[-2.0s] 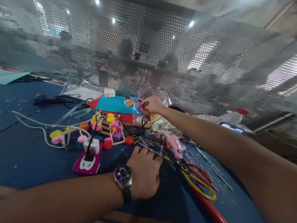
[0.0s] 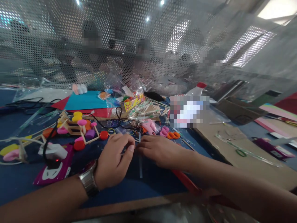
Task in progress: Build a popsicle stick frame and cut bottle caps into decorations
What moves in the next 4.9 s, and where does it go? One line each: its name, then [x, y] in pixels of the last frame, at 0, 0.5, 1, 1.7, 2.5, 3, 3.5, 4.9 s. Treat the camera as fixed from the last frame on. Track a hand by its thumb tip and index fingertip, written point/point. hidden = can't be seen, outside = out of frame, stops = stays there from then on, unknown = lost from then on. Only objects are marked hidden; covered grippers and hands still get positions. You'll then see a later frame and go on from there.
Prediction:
translucent hot glue stick: [141, 158] [164, 110] [185, 83] [174, 72] hidden hidden hidden hidden
left hand: [131, 144]/[133, 151] [131, 144]/[134, 148] [132, 145]/[135, 139] [134, 147]/[137, 145] [136, 150]/[139, 149] [136, 150]/[139, 149] [137, 151]/[140, 150] [141, 156]/[143, 156]
right hand: [141, 153]/[136, 154] [154, 116]/[156, 115] [176, 85]/[185, 84] [171, 71]/[171, 71] [140, 124]/[141, 114] [141, 122]/[137, 110] [142, 125]/[135, 111] [168, 132]/[165, 132]

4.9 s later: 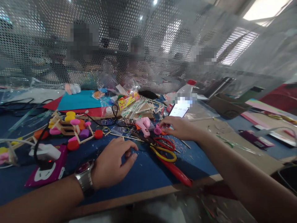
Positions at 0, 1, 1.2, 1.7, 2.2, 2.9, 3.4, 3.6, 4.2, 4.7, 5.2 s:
pink bottle cap: [158, 130] [145, 162] [141, 154] [139, 147] [134, 144] [123, 135] [125, 137] [124, 137] [123, 137] [124, 138] [126, 138]
red utility knife: [176, 172] hidden hidden [173, 168] [187, 166] [144, 140] [143, 146] [144, 147] stops
left hand: [134, 153]/[137, 152] [147, 172]/[145, 159] [143, 162]/[142, 157] [139, 150]/[136, 151] [134, 144]/[133, 140] [132, 143]/[126, 136] [132, 145]/[130, 140] [133, 146]/[130, 141] [135, 147]/[129, 142] [133, 146]/[129, 144] [134, 146]/[132, 144]
right hand: [162, 129]/[159, 129] [148, 164]/[145, 169] [153, 154]/[150, 153] [173, 170]/[164, 157] [190, 160]/[181, 158] [144, 143]/[135, 136] [145, 149]/[135, 138] [145, 149]/[134, 139] [146, 150]/[134, 139] [145, 150]/[135, 140] [144, 152]/[134, 141]

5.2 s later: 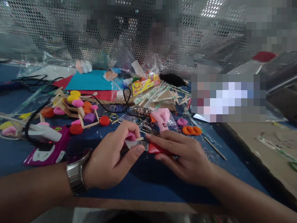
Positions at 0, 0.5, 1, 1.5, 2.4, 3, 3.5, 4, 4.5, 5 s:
pink bottle cap: [130, 138] [127, 140] [125, 140] [122, 136] [131, 140] [123, 138] [126, 141] [129, 135] [127, 139] [127, 137]
left hand: [143, 144]/[140, 140] [145, 148]/[137, 141] [145, 148]/[134, 143] [146, 144]/[131, 137] [144, 147]/[139, 143] [148, 147]/[132, 140] [147, 150]/[135, 143] [143, 144]/[137, 135] [146, 145]/[137, 140] [145, 144]/[136, 138]

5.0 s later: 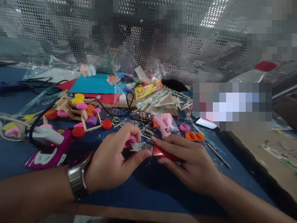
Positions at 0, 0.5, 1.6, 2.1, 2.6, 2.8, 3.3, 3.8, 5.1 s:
pink bottle cap: [131, 141] [133, 145] [122, 134] [126, 126] [131, 128] [129, 127] [128, 130] [128, 131] [129, 134]
red utility knife: [161, 152] [160, 155] [169, 140] [180, 144] [200, 151] [181, 135] [172, 160] [170, 160] [168, 160]
left hand: [149, 149]/[141, 143] [150, 154]/[142, 147] [135, 134]/[133, 135] [135, 131]/[129, 121] [139, 130]/[142, 125] [136, 128]/[140, 124] [135, 130]/[136, 128] [137, 130]/[137, 132] [134, 134]/[139, 133]
right hand: [160, 157]/[149, 139] [161, 161]/[147, 142] [178, 142]/[173, 124] unknown

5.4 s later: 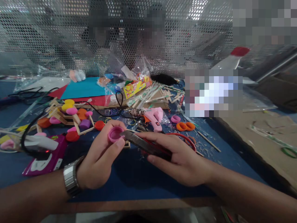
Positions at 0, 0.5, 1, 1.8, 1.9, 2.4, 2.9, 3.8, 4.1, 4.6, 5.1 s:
pink bottle cap: [116, 134] [118, 140] [118, 143] [117, 132] [118, 132] [127, 134] [127, 132] [119, 133] [119, 134] [115, 143] [117, 144]
red utility knife: [154, 150] [147, 147] [146, 151] [153, 137] [156, 135] [153, 140] [152, 140] [151, 141] [155, 152] [154, 163] [153, 165]
left hand: [122, 134]/[125, 133] [132, 143]/[128, 140] [137, 147]/[128, 142] [120, 127]/[125, 127] [123, 129]/[127, 124] [135, 138]/[129, 128] [132, 135]/[131, 126] [122, 121]/[124, 128] [119, 120]/[126, 129] [110, 120]/[124, 141] [115, 125]/[123, 143]
right hand: [149, 157]/[132, 137] [155, 145]/[131, 142] [144, 158]/[131, 142] [153, 139]/[141, 130] [154, 137]/[144, 128] [151, 143]/[139, 133] [150, 145]/[140, 134] [153, 138]/[141, 138] [147, 137]/[146, 153] [143, 148]/[146, 166] [141, 150]/[142, 166]

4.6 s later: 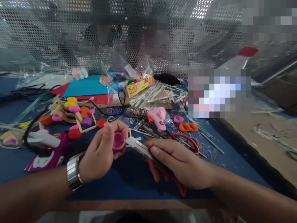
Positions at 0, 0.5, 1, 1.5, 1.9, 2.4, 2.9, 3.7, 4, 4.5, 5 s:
pink bottle cap: [118, 141] [120, 142] [122, 146] [123, 145] [120, 140] [118, 135] [119, 133] [124, 129] [124, 131] stops
red utility knife: [158, 163] [157, 165] [157, 165] [157, 165] [158, 168] [159, 163] [159, 162] [162, 162] [162, 161] [163, 159] [160, 159]
left hand: [115, 118]/[127, 140] [120, 123]/[126, 141] [124, 125]/[126, 144] [125, 127]/[125, 144] [127, 128]/[125, 143] [128, 129]/[125, 132] [132, 130]/[129, 134] [125, 121]/[130, 127] [123, 122]/[130, 127] [121, 123]/[130, 129] [123, 127]/[134, 127]
right hand: [147, 147]/[148, 165] [144, 149]/[145, 165] [142, 149]/[141, 165] [142, 151]/[147, 167] [141, 151]/[147, 169] [143, 144]/[139, 156] [143, 143]/[141, 156] [144, 142]/[139, 154] [145, 141]/[149, 155] [145, 139]/[148, 152] [145, 141]/[147, 157]

